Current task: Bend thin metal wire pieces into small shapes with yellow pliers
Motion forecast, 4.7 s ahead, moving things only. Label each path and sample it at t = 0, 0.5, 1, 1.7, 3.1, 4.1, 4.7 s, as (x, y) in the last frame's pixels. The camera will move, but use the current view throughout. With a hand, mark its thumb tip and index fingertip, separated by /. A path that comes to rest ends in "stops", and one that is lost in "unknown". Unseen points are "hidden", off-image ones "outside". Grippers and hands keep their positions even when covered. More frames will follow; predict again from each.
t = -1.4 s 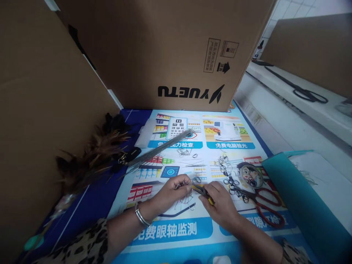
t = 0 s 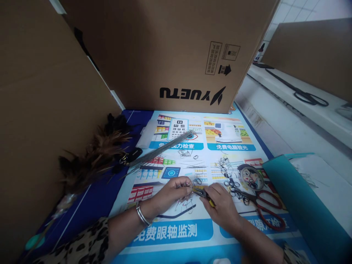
thin metal wire piece: (190, 186) (190, 188) (190, 186) (188, 184) (187, 175) (189, 173) (194, 184)
left hand: (193, 188)/(191, 193) (192, 190)/(192, 194) (193, 189)/(192, 193) (190, 183)/(188, 187) (189, 177)/(188, 183) (185, 174)/(187, 175) (191, 187)/(193, 180)
right hand: (204, 198)/(203, 191) (206, 198)/(204, 190) (207, 198)/(205, 192) (207, 198)/(205, 193) (204, 200)/(202, 196) (204, 191)/(204, 183) (211, 193)/(206, 189)

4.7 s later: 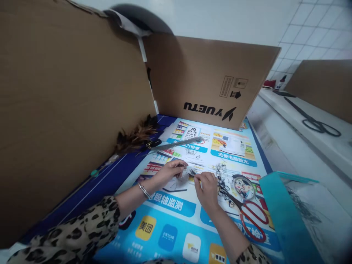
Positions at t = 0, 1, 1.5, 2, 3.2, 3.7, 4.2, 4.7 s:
yellow-handled pliers: (197, 178) (199, 185) stops
thin metal wire piece: (187, 167) (195, 171) (188, 156) (183, 153) (184, 151) (179, 154) (182, 155) (184, 165)
left hand: (185, 168)/(187, 166) (191, 172)/(195, 167) (177, 152)/(181, 154) (181, 152)/(179, 150) (173, 151)/(178, 150) (165, 153)/(172, 152) (169, 157)/(177, 150) (171, 169)/(180, 174)
right hand: (198, 179)/(195, 176) (203, 178)/(201, 182) (200, 164)/(200, 169) (192, 157)/(192, 164) (191, 157)/(193, 162) (185, 164)/(187, 167) (189, 164)/(192, 164) (191, 164)/(193, 162)

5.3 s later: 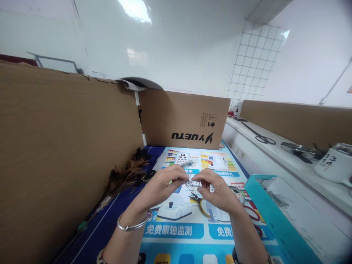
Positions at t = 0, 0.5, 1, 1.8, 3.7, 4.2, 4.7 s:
thin metal wire piece: (191, 180) (192, 182) (193, 185) (179, 187) (187, 184) (187, 178) (182, 185)
left hand: (185, 180)/(190, 182) (184, 182)/(188, 185) (188, 188)/(190, 185) (175, 190)/(180, 183) (173, 184)/(172, 185) (176, 177)/(175, 178) unknown
right hand: (202, 188)/(193, 181) (202, 187)/(194, 186) (202, 185)/(197, 185) (184, 191)/(184, 191) (203, 182)/(199, 181) stops

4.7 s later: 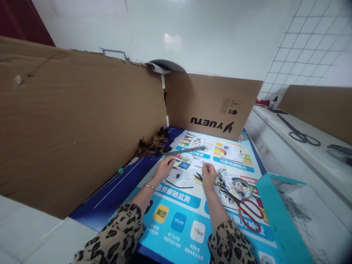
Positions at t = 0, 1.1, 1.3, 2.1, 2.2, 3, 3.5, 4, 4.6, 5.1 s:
thin metal wire piece: (189, 164) (182, 154) (182, 158) (184, 167) (185, 167) (181, 163) stops
right hand: (206, 166)/(204, 164) (194, 154)/(195, 152) (193, 158)/(191, 155) (191, 172)/(187, 169) (193, 172)/(189, 168) (200, 185)/(202, 177) (201, 182)/(201, 177) (203, 180)/(203, 175) (208, 171)/(198, 173) (203, 171)/(200, 170)

